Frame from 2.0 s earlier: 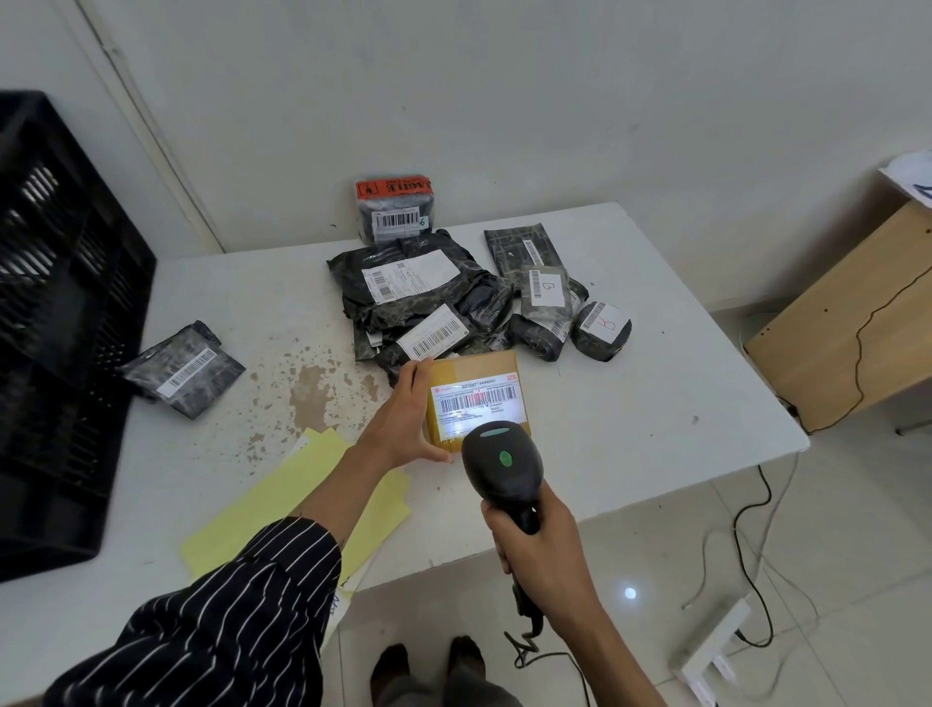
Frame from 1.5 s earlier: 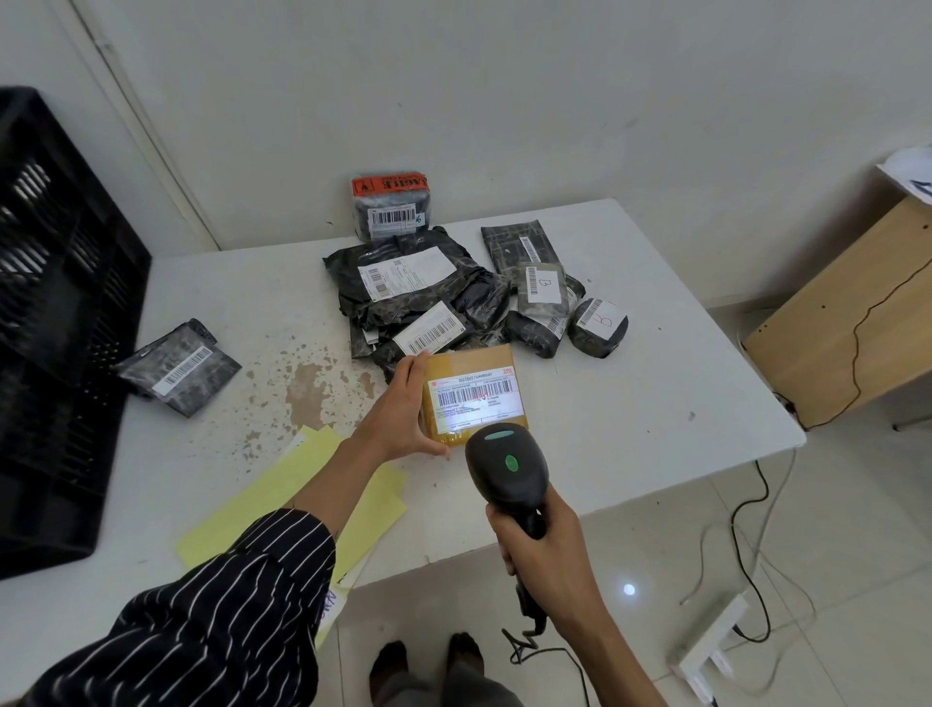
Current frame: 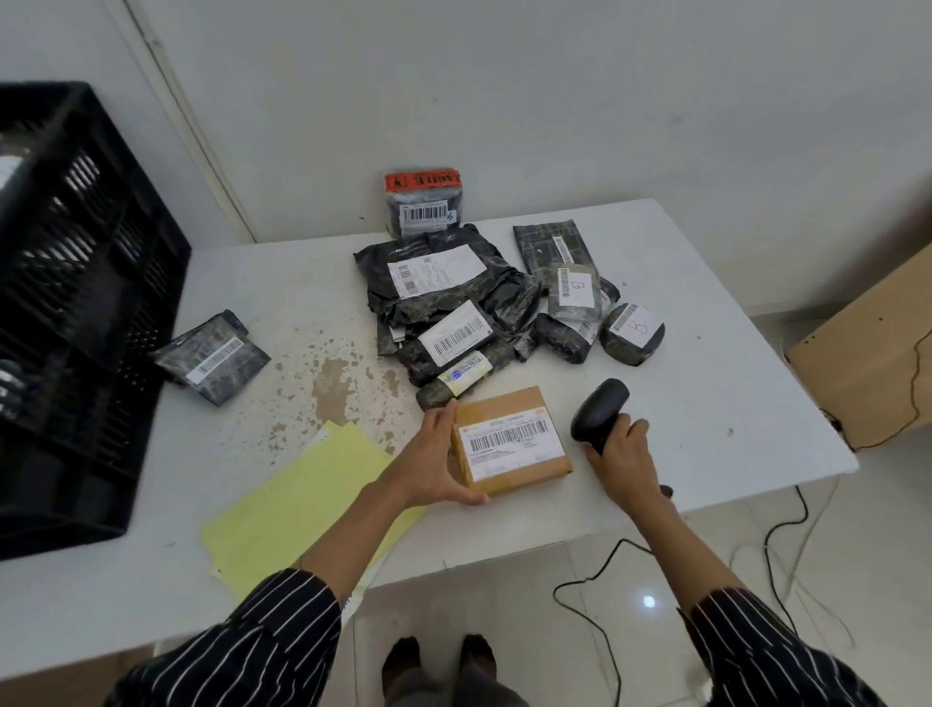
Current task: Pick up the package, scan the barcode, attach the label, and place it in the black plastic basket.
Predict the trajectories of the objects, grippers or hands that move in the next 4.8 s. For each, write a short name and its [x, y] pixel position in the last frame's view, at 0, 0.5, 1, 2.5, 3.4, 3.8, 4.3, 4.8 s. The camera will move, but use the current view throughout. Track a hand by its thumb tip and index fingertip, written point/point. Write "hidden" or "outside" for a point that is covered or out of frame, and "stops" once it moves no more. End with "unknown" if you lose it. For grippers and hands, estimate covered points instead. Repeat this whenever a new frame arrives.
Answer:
white RETURN sticker: hidden [283, 592] [283, 592] [276, 571] [488, 418] [493, 422] stops
left hand: [492, 500]/[454, 394] [367, 488]/[370, 465] [277, 553]/[269, 489] [253, 554]/[296, 493] [401, 444]/[407, 404] [479, 460]/[479, 406] [483, 462]/[474, 412] [488, 457]/[460, 416]
right hand: [590, 447]/[616, 432] [516, 446]/[525, 428] [336, 566]/[326, 528] [313, 543]/[305, 537] [516, 410]/[520, 403] [518, 416]/[520, 409] [496, 411]/[534, 385] [530, 418]/[542, 390]

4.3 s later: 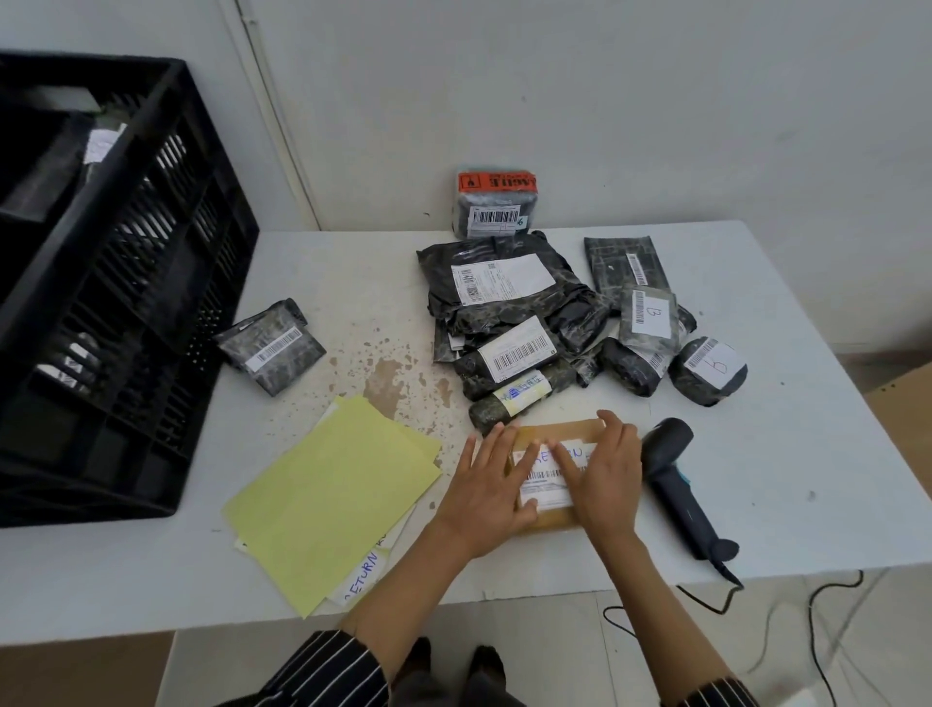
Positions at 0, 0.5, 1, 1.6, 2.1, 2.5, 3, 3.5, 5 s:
brown cardboard box: [556, 475] [558, 475] [542, 478] [375, 402] outside outside outside outside hidden
white RETURN sticker: [559, 455] [559, 457] [551, 459] [354, 379] outside outside outside outside hidden
left hand: [540, 497]/[532, 438] [544, 491]/[517, 442] [530, 446]/[478, 431] [299, 336]/[299, 339] outside outside outside outside [452, 315]/[447, 316]
right hand: [555, 441]/[598, 417] [592, 454]/[607, 424] [541, 453]/[592, 424] [430, 368]/[452, 334] [44, 111]/[124, 117] outside outside outside [536, 263]/[544, 269]

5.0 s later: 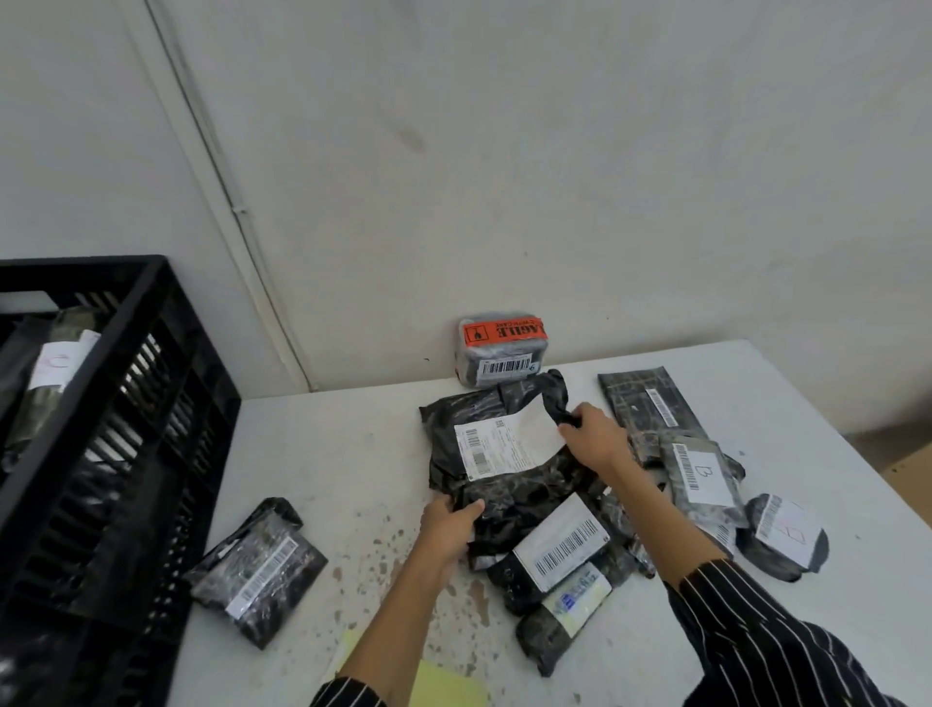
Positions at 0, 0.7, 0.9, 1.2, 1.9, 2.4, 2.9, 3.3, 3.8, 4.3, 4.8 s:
black handheld barcode scanner: [770, 677] [770, 677] [770, 677] [766, 688] outside outside outside outside [799, 680] [816, 694] [816, 694]
large black mailer bag with white shipping label: [502, 452] [538, 439] [573, 496] [602, 561] [581, 601] [572, 602] [574, 607] [600, 661] outside stops
plain yellow backing sheet: [437, 685] [437, 685] [437, 685] [437, 685] [437, 685] [437, 685] [437, 685] [437, 685] [437, 685] [437, 685] outside
left hand: [480, 502]/[471, 496] [461, 482]/[464, 489] [514, 515]/[518, 512] [530, 557]/[512, 528] [522, 561]/[508, 531] [513, 566]/[499, 532] [512, 566]/[496, 533] [525, 594]/[510, 556] [541, 692]/[518, 656] outside outside
right hand: [565, 425]/[574, 431] [598, 446]/[603, 451] [648, 534]/[662, 538] outside/[781, 686] outside outside outside outside outside/[822, 701] outside outside/[426, 683]

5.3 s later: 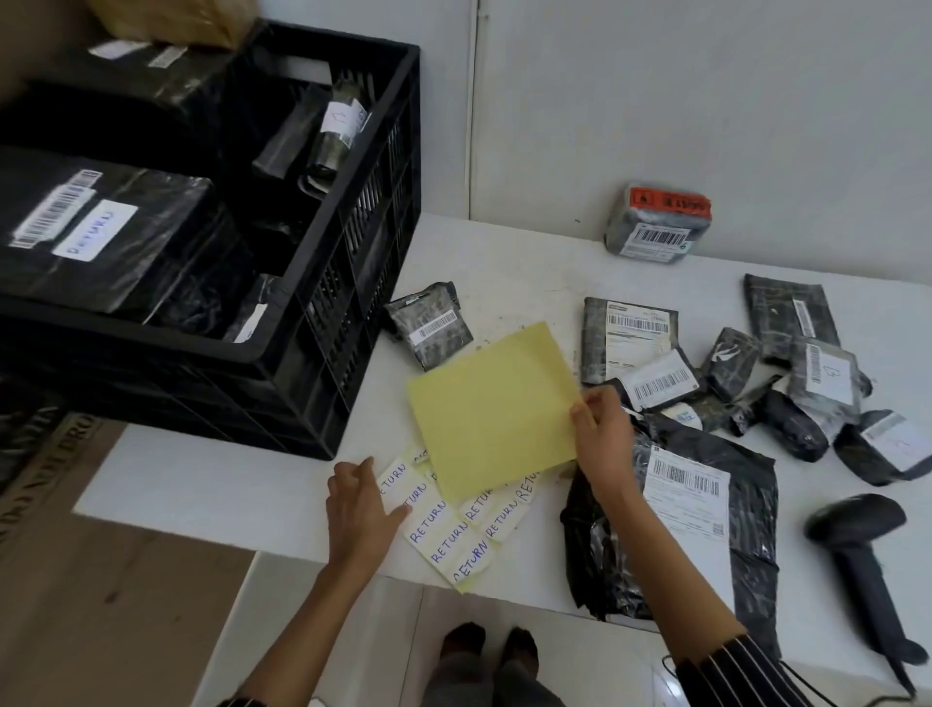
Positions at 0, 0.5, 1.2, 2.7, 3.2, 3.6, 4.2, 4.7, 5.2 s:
plain yellow backing sheet: [495, 413] [645, 332] [484, 447] [480, 432] stops
sheet of RETURN stickers: [454, 518] [439, 419] [434, 422] [438, 461] stops
white RETURN sticker: hidden [443, 365] [428, 365] [436, 399] [575, 442] [675, 537] [667, 563] [655, 560] [655, 560]
left hand: [408, 500]/[367, 455] [380, 383]/[384, 375] [364, 378]/[371, 369] [441, 462]/[386, 414] [564, 426]/[536, 426] [653, 529]/[658, 529] [680, 558]/[645, 535] [628, 588]/[632, 566] [628, 581]/[604, 567]
right hand: [580, 404]/[578, 402] [716, 374]/[724, 369] [531, 427]/[528, 427] [453, 391]/[454, 394] [580, 442]/[596, 449] [691, 542]/[701, 548] [656, 562]/[700, 557] [683, 559]/[697, 552] [698, 561]/[703, 563]

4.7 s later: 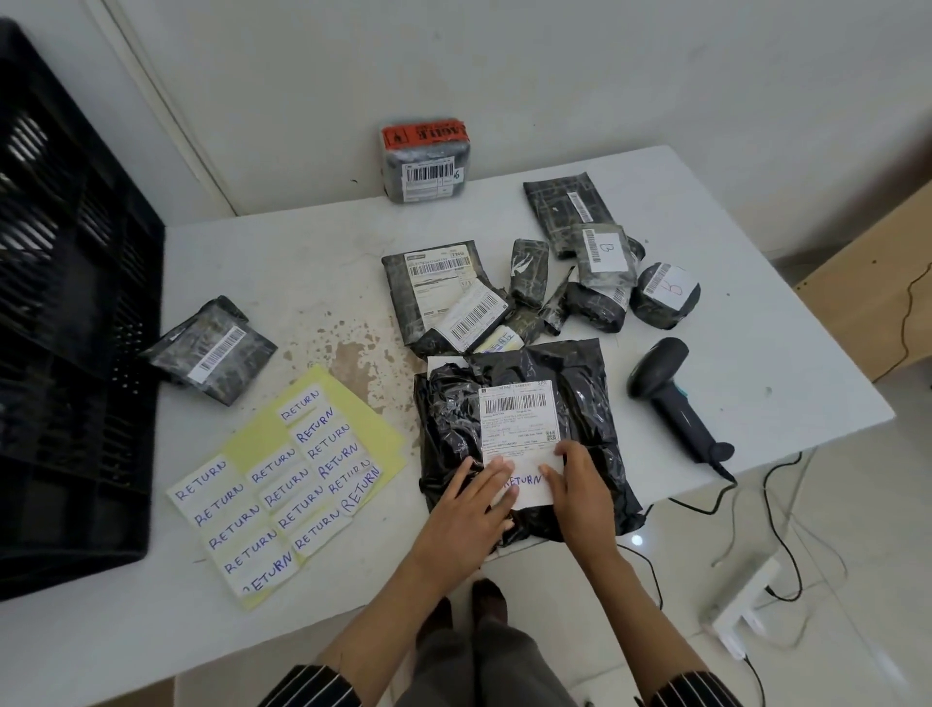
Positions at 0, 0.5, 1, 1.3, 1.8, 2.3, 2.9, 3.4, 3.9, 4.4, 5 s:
large black mailer bag with white shipping label: [521, 443] [521, 443] [526, 454] [533, 460] [315, 345] outside outside outside outside stops
small flat black packet with barcode strip: [216, 353] [216, 353] [216, 353] [216, 353] [216, 353] [216, 353] [216, 353] [216, 353] [216, 353] [222, 353] [357, 395]
white RETURN sticker: [521, 480] [521, 480] [528, 480] [534, 481] [323, 381] outside outside outside outside outside hidden
left hand: [504, 518]/[507, 494] [501, 512]/[486, 507] [468, 462]/[426, 450] [463, 456]/[439, 446] [152, 368]/[114, 342] outside outside outside [213, 321]/[214, 319] [220, 381]/[217, 391] [325, 409]/[321, 406]
right hand: [544, 466]/[554, 454] [555, 462]/[558, 462] [585, 447]/[608, 439] [610, 450]/[620, 443] [447, 310]/[458, 291] outside outside outside [227, 319]/[222, 315] [256, 342]/[265, 334] [396, 398]/[398, 397]

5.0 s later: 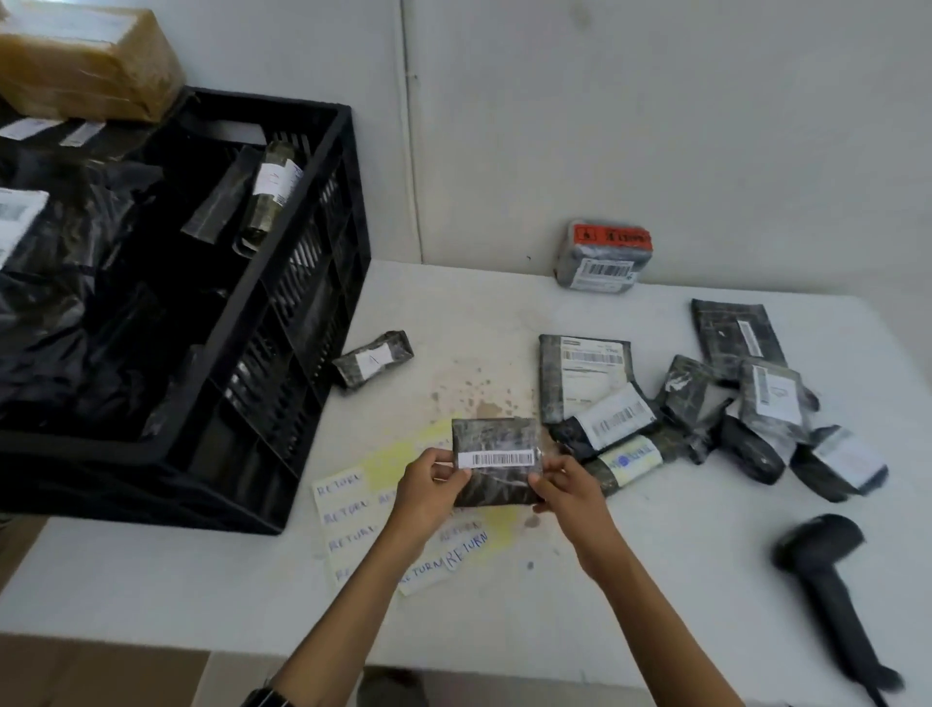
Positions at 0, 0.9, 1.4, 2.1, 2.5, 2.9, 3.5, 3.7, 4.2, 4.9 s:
black handheld barcode scanner: [830, 586] [830, 586] [829, 587] [649, 663] [643, 672] [650, 659] [708, 571] [718, 579] stops
small flat black packet with barcode strip: [497, 461] [591, 554] [588, 550] [571, 540] [566, 540] [568, 543] [587, 578] stops
left hand: [464, 463]/[461, 458] [562, 556]/[547, 526] [555, 551]/[545, 529] [540, 544]/[529, 524] [533, 544]/[522, 524] [537, 546]/[524, 527] [538, 562]/[523, 541] [465, 541]/[477, 505] [429, 541]/[454, 488] [433, 539]/[443, 475]
right hand: [531, 476]/[534, 476] [626, 575]/[626, 570] [793, 620]/[850, 595] [627, 690]/[638, 673] outside/[633, 690] [625, 688]/[637, 677] [700, 599]/[731, 576] [633, 583]/[643, 552] [484, 506]/[487, 486] [485, 502]/[481, 499]

